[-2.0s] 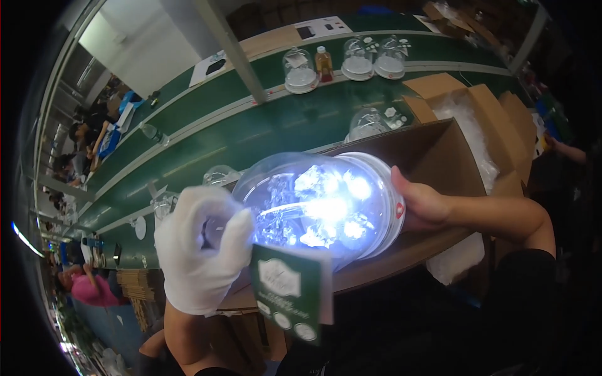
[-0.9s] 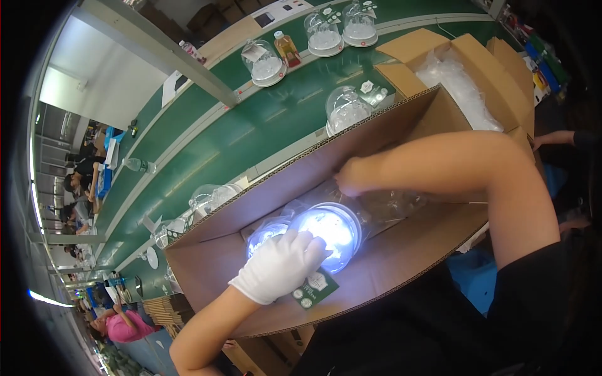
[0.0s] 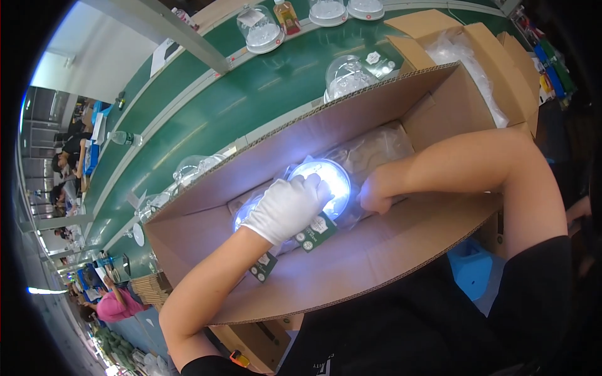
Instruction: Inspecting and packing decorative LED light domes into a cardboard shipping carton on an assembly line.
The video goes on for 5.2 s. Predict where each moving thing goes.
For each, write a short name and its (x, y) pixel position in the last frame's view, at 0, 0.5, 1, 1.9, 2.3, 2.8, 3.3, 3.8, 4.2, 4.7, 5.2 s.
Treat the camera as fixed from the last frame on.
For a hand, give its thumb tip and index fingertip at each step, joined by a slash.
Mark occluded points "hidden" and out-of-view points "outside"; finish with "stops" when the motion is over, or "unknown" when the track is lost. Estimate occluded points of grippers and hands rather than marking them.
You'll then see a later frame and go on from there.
clear LED dome with green tag: (318, 190) (332, 198) (329, 193) (321, 194) (321, 196) stops
clear LED dome with green tag: (198, 169) (198, 169) (198, 169) (198, 169) (198, 169) (198, 169) (195, 181) (153, 173) hidden (322, 248) (338, 265)
clear LED dome with green tag: (252, 216) (252, 216) (252, 216) (263, 224) (260, 222) (262, 229) stops
left hand: (324, 200)/(314, 191) (320, 206)/(323, 196) (324, 208)/(327, 198) (265, 240)/(252, 211) (268, 250)/(271, 233) (214, 253)/(220, 233) (190, 183)/(184, 167) (133, 171)/(131, 171) unknown
right hand: (385, 207)/(379, 204) (402, 207)/(392, 213) (391, 207)/(385, 210) (328, 230)/(306, 230) (353, 227)/(335, 229) (369, 204)/(340, 198) (347, 202)/(322, 194) (343, 213)/(310, 196) (296, 168)/(249, 109) (488, 135)/(357, 142) (410, 171)/(322, 191)

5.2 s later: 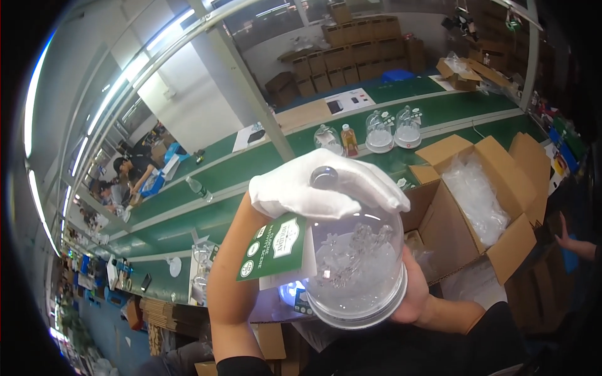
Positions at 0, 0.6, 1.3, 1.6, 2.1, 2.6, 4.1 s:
clear LED dome with green tag: (353, 256) (344, 206) (336, 211) (333, 210) (310, 242) (320, 236) (401, 225)
left hand: (352, 219)/(385, 205) (251, 145)/(282, 131) (282, 155)/(291, 142) (274, 151)/(293, 142) (267, 153)/(306, 142) (269, 201)/(271, 175) (363, 191)/(341, 204)
right hand: (396, 238)/(352, 245) (347, 287)/(350, 257) (367, 282)/(368, 234) (357, 285)/(361, 243) (366, 304)/(345, 272) (358, 296)/(356, 258) (431, 269)/(426, 237)

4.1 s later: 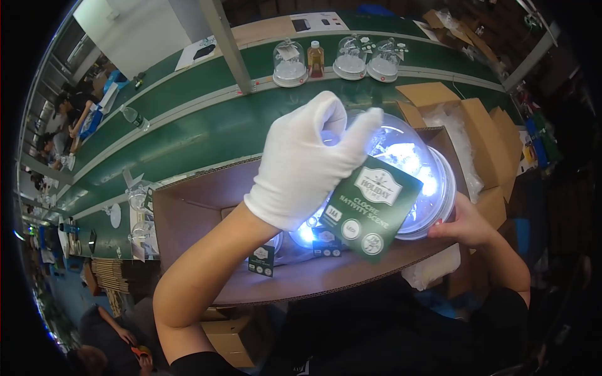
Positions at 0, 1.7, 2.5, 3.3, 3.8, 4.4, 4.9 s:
clear LED dome with green tag: (400, 174) (363, 205) (364, 207) (369, 210) (380, 182) (373, 184) (362, 190)
left hand: (375, 121)/(331, 134) (382, 247)/(379, 238) (385, 247)/(380, 240) (400, 246)/(397, 237) (386, 203)/(388, 200) (380, 190)/(380, 186) (366, 189)/(361, 185)
right hand: (428, 235)/(420, 191) (398, 208)/(394, 207) (395, 206)/(393, 204) (397, 199)/(396, 196) (419, 201)/(417, 195) (411, 237)/(405, 235) (405, 218)/(395, 213)

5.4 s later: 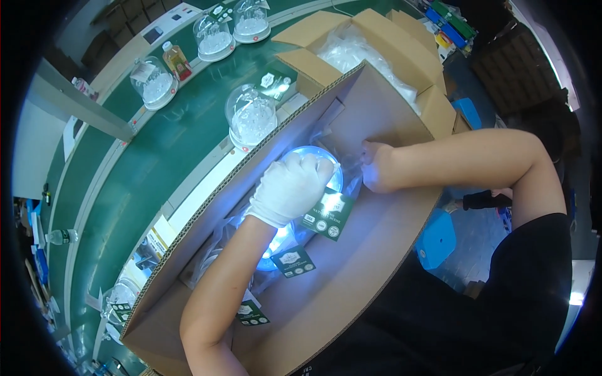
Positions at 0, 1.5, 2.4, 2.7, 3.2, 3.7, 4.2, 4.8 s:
clear LED dome with green tag: (275, 246) (275, 246) (275, 246) (270, 228) (274, 231) (274, 225) (272, 223) (278, 239)
left hand: (315, 174)/(314, 168) (331, 183)/(321, 171) (301, 190)/(291, 169) (298, 234)/(285, 207) (294, 224)/(286, 220) (292, 223)/(288, 221) (266, 207)/(267, 207) (217, 348)/(194, 328)
right hand: (385, 185)/(380, 176) (383, 158)/(377, 150) (401, 136)/(381, 108) (395, 140)/(375, 114) (398, 144)/(378, 126) (396, 144)/(373, 128) (394, 143)/(373, 127) (409, 268)/(391, 242)

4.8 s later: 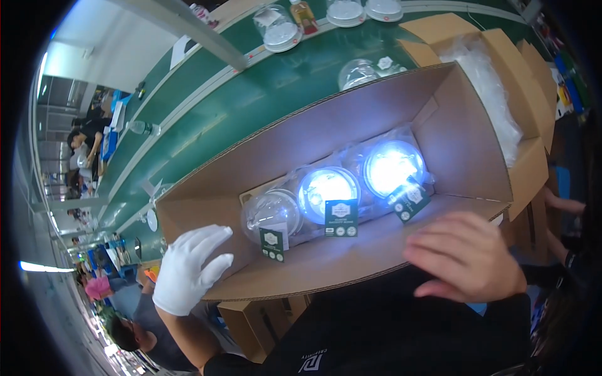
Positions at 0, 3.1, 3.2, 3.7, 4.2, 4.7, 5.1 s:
long open cardboard shipping carton: (334, 193) (537, 262) (535, 258) (531, 244) (522, 244) stops
left hand: (231, 258)/(225, 234) (360, 221)/(362, 213) (360, 221)/(362, 214) (354, 230)/(355, 223) (350, 244)/(351, 236) (337, 273)/(339, 265) (348, 276)/(352, 269)
right hand: (418, 284)/(415, 248) (554, 269)/(553, 284) (551, 265)/(550, 280) (524, 249)/(525, 259) (518, 249)/(526, 246) (450, 373)/(435, 363) (468, 365)/(442, 371)

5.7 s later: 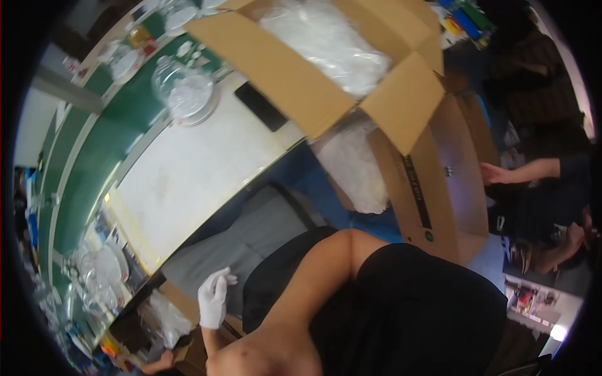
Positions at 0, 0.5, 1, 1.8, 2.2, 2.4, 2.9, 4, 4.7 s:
left hand: (221, 278)/(227, 273) (210, 283)/(214, 274) (197, 297)/(191, 288) (178, 278)/(166, 272) (139, 274)/(127, 269) (129, 285)/(118, 279) (148, 246)/(135, 242) (141, 236)/(126, 234) (142, 243)/(129, 244)
right hand: outside outside outside/(206, 373) (166, 225)/(147, 211) (213, 185)/(205, 170) (210, 188)/(203, 173) (224, 200)/(216, 187) (225, 156)/(224, 138) (225, 158)/(224, 139)

